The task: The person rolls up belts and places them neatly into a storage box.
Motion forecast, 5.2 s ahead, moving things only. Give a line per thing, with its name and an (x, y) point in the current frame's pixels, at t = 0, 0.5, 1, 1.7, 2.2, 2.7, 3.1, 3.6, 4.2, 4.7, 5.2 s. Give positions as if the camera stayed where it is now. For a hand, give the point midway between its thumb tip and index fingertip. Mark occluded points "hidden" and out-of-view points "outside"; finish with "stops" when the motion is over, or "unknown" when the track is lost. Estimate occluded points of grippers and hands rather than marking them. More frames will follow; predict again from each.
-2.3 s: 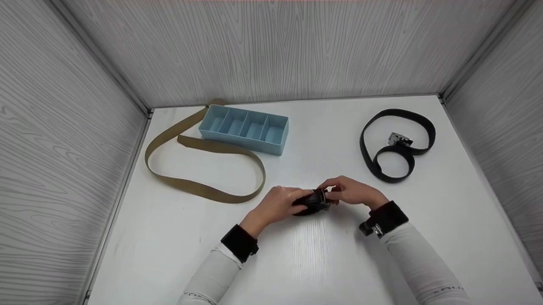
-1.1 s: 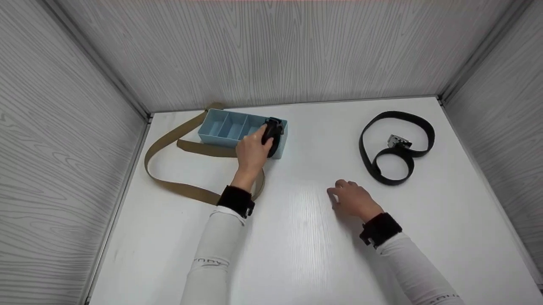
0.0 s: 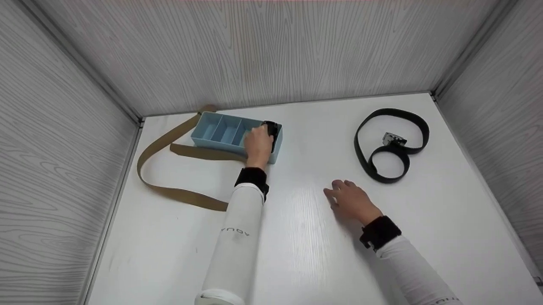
rolled dark leather belt: (271, 133) (278, 128) (283, 127) stops
blue divided storage box: (236, 136) (240, 135) (247, 132) stops
black belt with large silver buckle: (391, 147) (391, 147) (391, 147) (391, 147) (391, 148) (387, 149) (357, 158) (331, 164) (325, 166) (318, 172) (317, 174)
left hand: (266, 128) (275, 125) (278, 128) (280, 189) (269, 210) (269, 211) (275, 211) (301, 189) (293, 194) (293, 175) (294, 177)
right hand: (325, 192) (325, 192) (325, 194) (362, 168) (378, 175) (369, 182) (333, 195) (312, 197) (329, 189) (318, 200) (319, 199)

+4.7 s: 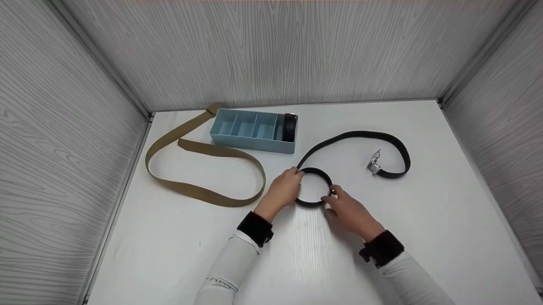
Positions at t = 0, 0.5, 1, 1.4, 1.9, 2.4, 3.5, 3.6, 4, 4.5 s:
black belt with large silver buckle: (322, 173) (322, 174) (320, 178) (319, 177) (316, 178) (323, 170) (318, 157) stops
left hand: (297, 175) (298, 176) (299, 191) (298, 196) (296, 197) (288, 197) (292, 196) (291, 196) (290, 196) (282, 180)
right hand: (322, 200) (322, 199) (322, 195) (318, 161) (310, 163) (331, 160) (305, 188) (300, 194) (298, 200) (299, 201)

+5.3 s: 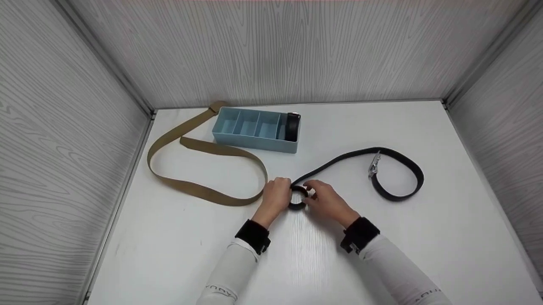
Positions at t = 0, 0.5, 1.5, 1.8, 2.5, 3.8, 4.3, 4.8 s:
black belt with large silver buckle: (324, 167) (325, 166) (324, 166) (324, 166) (325, 166) (326, 153) stops
right hand: (300, 191) (300, 189) (299, 191) (305, 193) (323, 176) (373, 172) (305, 189) (304, 189)

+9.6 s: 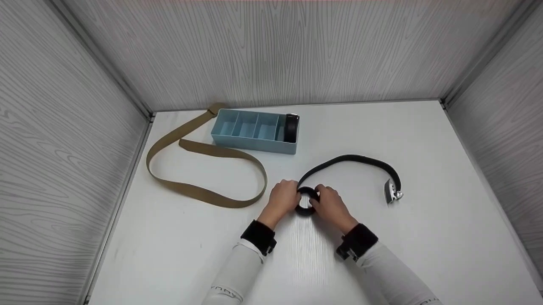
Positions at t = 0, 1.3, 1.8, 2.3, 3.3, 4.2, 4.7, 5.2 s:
black belt with large silver buckle: (323, 166) (323, 169) (322, 173) (321, 173) (320, 169) (314, 164) (313, 164) (312, 169)

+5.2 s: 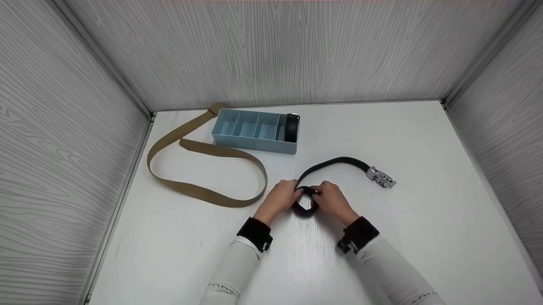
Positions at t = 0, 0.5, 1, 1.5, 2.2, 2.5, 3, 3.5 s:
black belt with large silver buckle: (313, 169) (314, 173) (314, 174) (313, 174) (312, 185) stops

